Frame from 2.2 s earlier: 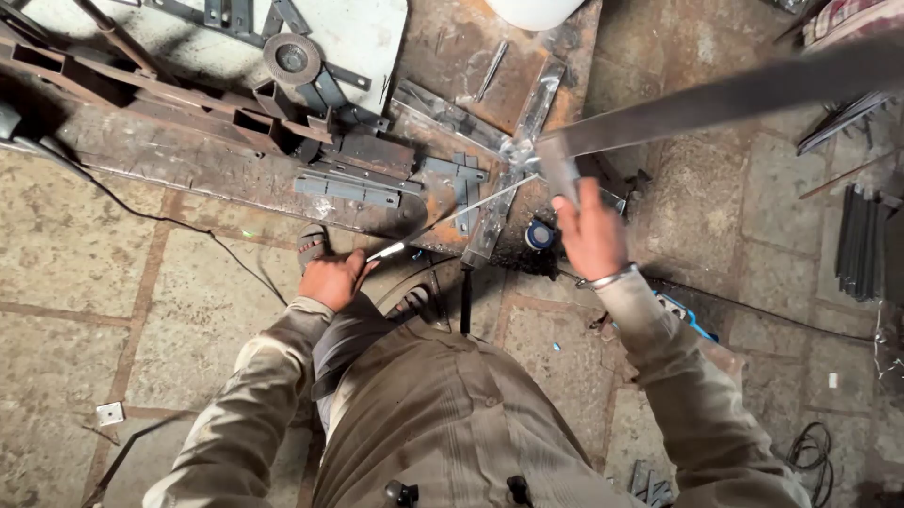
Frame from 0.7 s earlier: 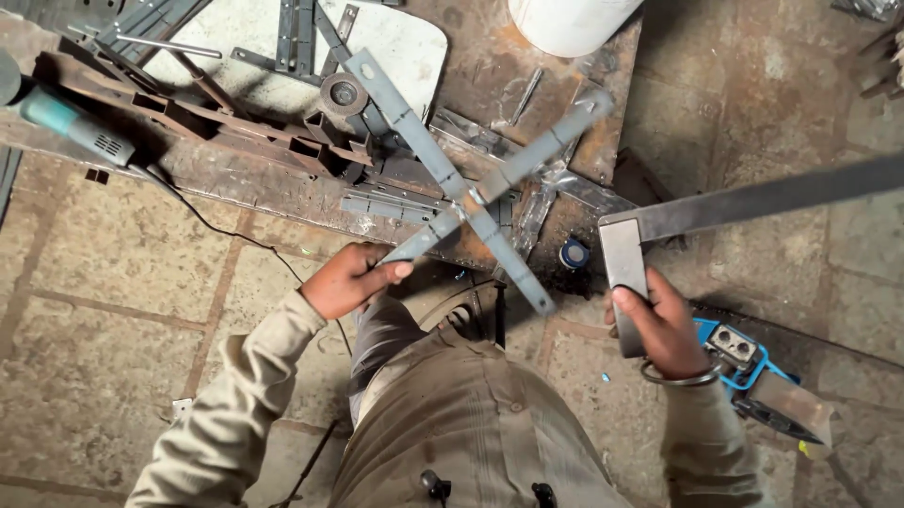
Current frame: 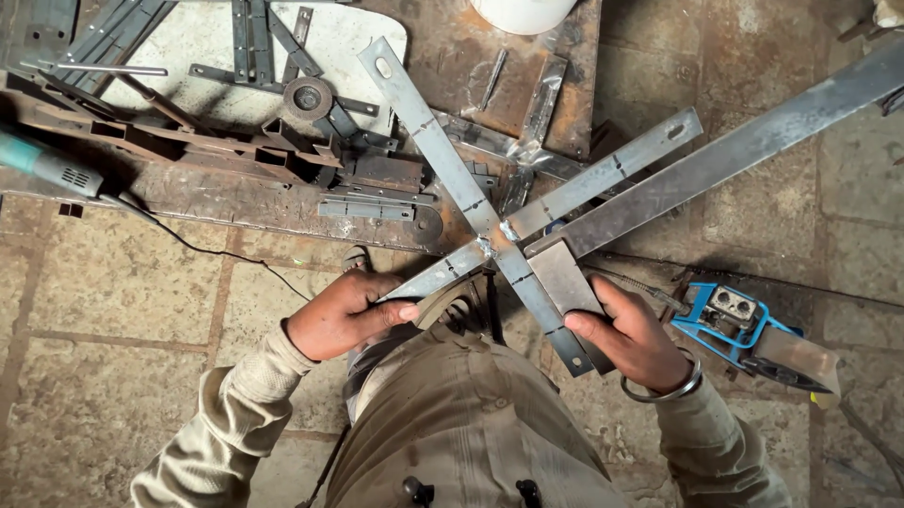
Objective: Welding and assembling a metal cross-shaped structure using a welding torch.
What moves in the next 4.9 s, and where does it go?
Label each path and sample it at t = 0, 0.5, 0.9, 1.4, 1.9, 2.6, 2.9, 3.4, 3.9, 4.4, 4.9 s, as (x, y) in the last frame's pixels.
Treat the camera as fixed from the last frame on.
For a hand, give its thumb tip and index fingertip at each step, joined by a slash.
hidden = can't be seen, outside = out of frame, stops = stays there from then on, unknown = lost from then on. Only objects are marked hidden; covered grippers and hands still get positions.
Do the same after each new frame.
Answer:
cross of flat steel strips with holes: (497, 240) (498, 246) (500, 248) (492, 248) (483, 254) (484, 253) (480, 246) (436, 186) (471, 214) (474, 218) (431, 203)
steel try square: (657, 195) (657, 201) (659, 201) (646, 197) (637, 206) (634, 205) (633, 192) (626, 178) (630, 104) (615, 130) (664, 172)
left hand: (414, 310)/(423, 302) (419, 317)/(410, 322) (419, 322)/(408, 327) (409, 322)/(401, 329) (408, 326)/(416, 315) (408, 325)/(413, 320) (408, 320)/(396, 326) (394, 275)/(376, 286) (400, 282)/(382, 286) (400, 277)/(383, 279) (397, 269)/(381, 280)
right hand: (570, 318)/(561, 287) (567, 323)/(561, 300) (566, 323)/(556, 296) (561, 321)/(553, 282) (560, 325)/(547, 292) (557, 325)/(541, 285) (550, 321)/(546, 296) (555, 258)/(553, 245) (548, 180)/(568, 165) (577, 172)/(600, 142) (585, 240)/(582, 231)

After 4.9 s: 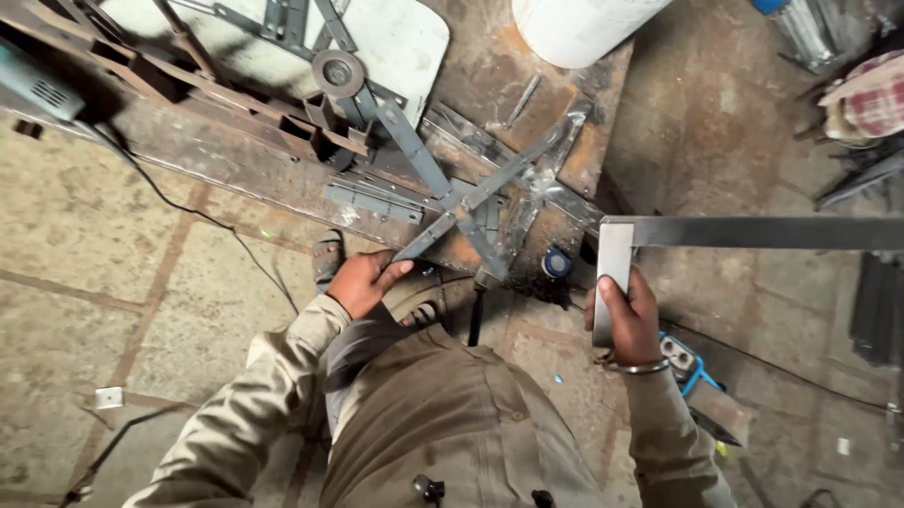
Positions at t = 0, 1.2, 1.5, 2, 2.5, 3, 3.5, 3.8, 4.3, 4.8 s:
cross of flat steel strips with holes: (455, 207) (586, 72) (650, 97) (572, 249) (576, 277) (571, 291) (570, 287) (549, 287) (537, 281) (513, 245)
steel try square: (699, 233) (769, 317) (800, 340) (806, 280) (776, 276) (751, 278) (751, 271) (751, 279) (753, 276) (773, 272)
left hand: (407, 267)/(385, 274) (639, 170)/(642, 173) (561, 265)/(566, 252) (475, 338)/(448, 342) (475, 361)/(443, 365) (479, 369)/(455, 365) (476, 367)/(448, 364) (465, 368)/(448, 361) (454, 360)/(430, 358) (433, 330)/(422, 328)
right hand: (607, 280)/(604, 270) (671, 327)/(661, 322) (693, 341)/(681, 333) (677, 349)/(669, 331) (644, 371)/(632, 351) (628, 374)/(627, 354) (630, 370)/(619, 344) (626, 376)/(622, 356) (628, 375)/(638, 373) (630, 333)/(626, 326)

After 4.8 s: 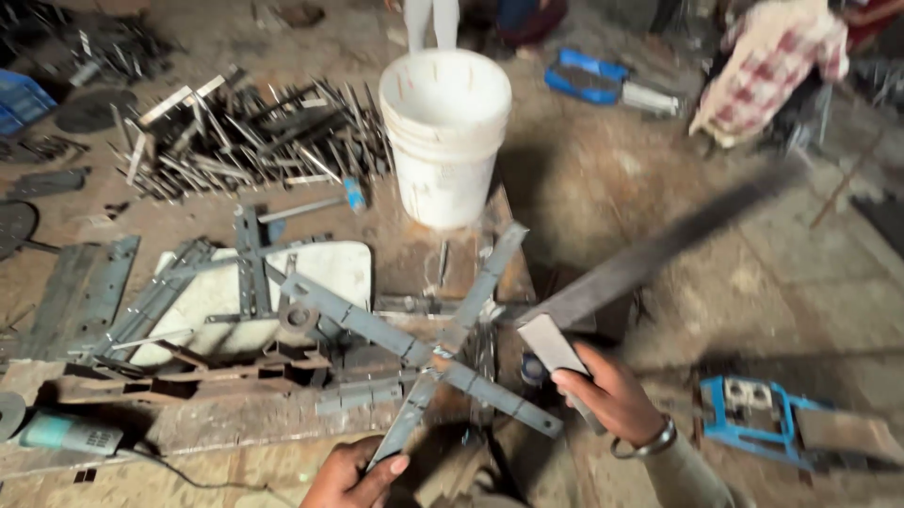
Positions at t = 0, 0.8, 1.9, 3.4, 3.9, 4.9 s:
cross of flat steel strips with holes: (438, 364) (349, 291) (251, 318) (404, 340) (436, 355) (442, 348)
steel try square: (607, 279) (588, 327) (436, 317) (335, 292) stops
MIG welding torch: (481, 447) (481, 447) (481, 447) (481, 447) (522, 459) (559, 503)
left hand: (402, 465)/(399, 470) (360, 368)/(364, 371) (223, 393)/(229, 409) (380, 395)/(375, 392) (410, 401)/(395, 402) (412, 388)/(402, 387)
right hand: (554, 383)/(556, 379) (556, 402)/(553, 408) (433, 400)/(438, 398) (526, 494)/(536, 488) (527, 501)/(541, 478) outside

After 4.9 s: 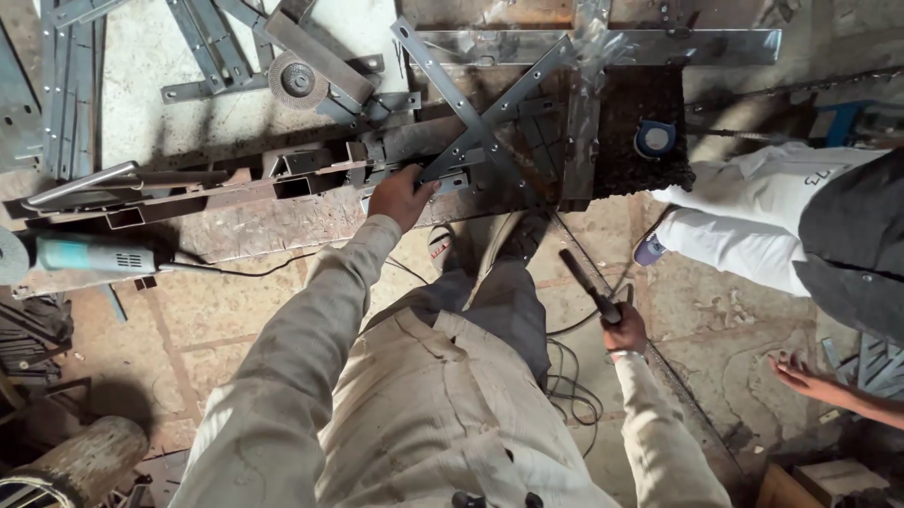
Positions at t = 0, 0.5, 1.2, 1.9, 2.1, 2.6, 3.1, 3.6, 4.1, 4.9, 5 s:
cross of flat steel strips with holes: (480, 130) (469, 136) (429, 151) stops
MIG welding torch: (597, 296) (551, 242) (541, 197) (518, 182) (515, 180) (541, 161) (518, 173) stops
left hand: (437, 185)/(422, 177) (433, 183)/(414, 175) (487, 224)/(464, 212) (531, 207)/(488, 205) (526, 207)/(480, 204) (459, 194)/(434, 145) (506, 202)/(477, 201) (529, 205)/(489, 201) (532, 204)/(497, 205) stops
right hand: (602, 313)/(612, 309) (566, 284)/(564, 276) (560, 230)/(555, 234) (544, 216)/(550, 233) (541, 212)/(550, 231) (568, 199)/(572, 216) (544, 206)/(551, 222) (537, 208)/(549, 225) (540, 206)/(551, 222) (541, 201)/(548, 217) (540, 201)/(545, 214)

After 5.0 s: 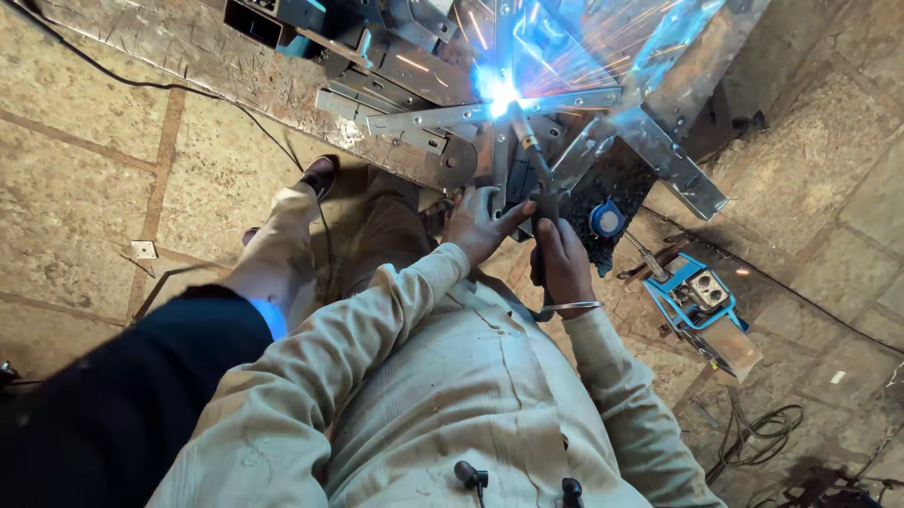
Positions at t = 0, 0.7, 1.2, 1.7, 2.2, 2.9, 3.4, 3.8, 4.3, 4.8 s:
right hand: (546, 220)/(534, 230) (546, 222)/(531, 233) (545, 220)/(529, 234) (571, 214)/(551, 227) (554, 221)/(544, 240) (553, 224)/(540, 236) (554, 223)/(537, 232) (577, 215)/(555, 235) (560, 228)/(546, 240) (544, 219)/(535, 237)

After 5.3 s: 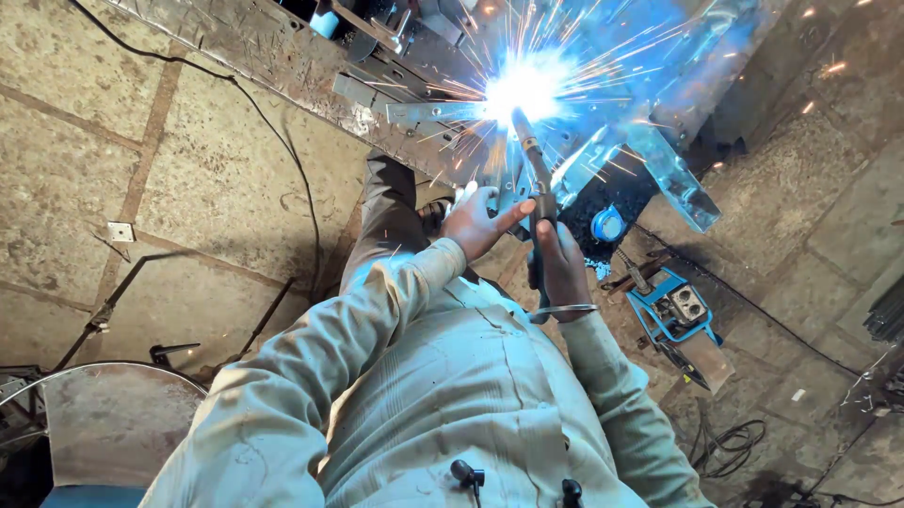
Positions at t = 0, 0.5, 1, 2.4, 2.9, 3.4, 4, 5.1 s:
MIG welding torch: (541, 181) (543, 182) (543, 182) (568, 228) (550, 277) (554, 271) (522, 299) (493, 243)
left hand: (530, 211)/(495, 199) (529, 213)/(489, 196) (531, 213)/(499, 199) (497, 211)/(474, 195) (453, 223)/(431, 214) (463, 238)/(438, 228) (470, 203)/(446, 193) (451, 124)/(435, 101)
right hand: (547, 222)/(530, 234) (547, 226)/(532, 236) (547, 226)/(531, 238) (567, 263)/(552, 265) (549, 311)/(537, 311) (552, 304)/(541, 304) (527, 321)/(530, 317) (481, 256)/(499, 256)

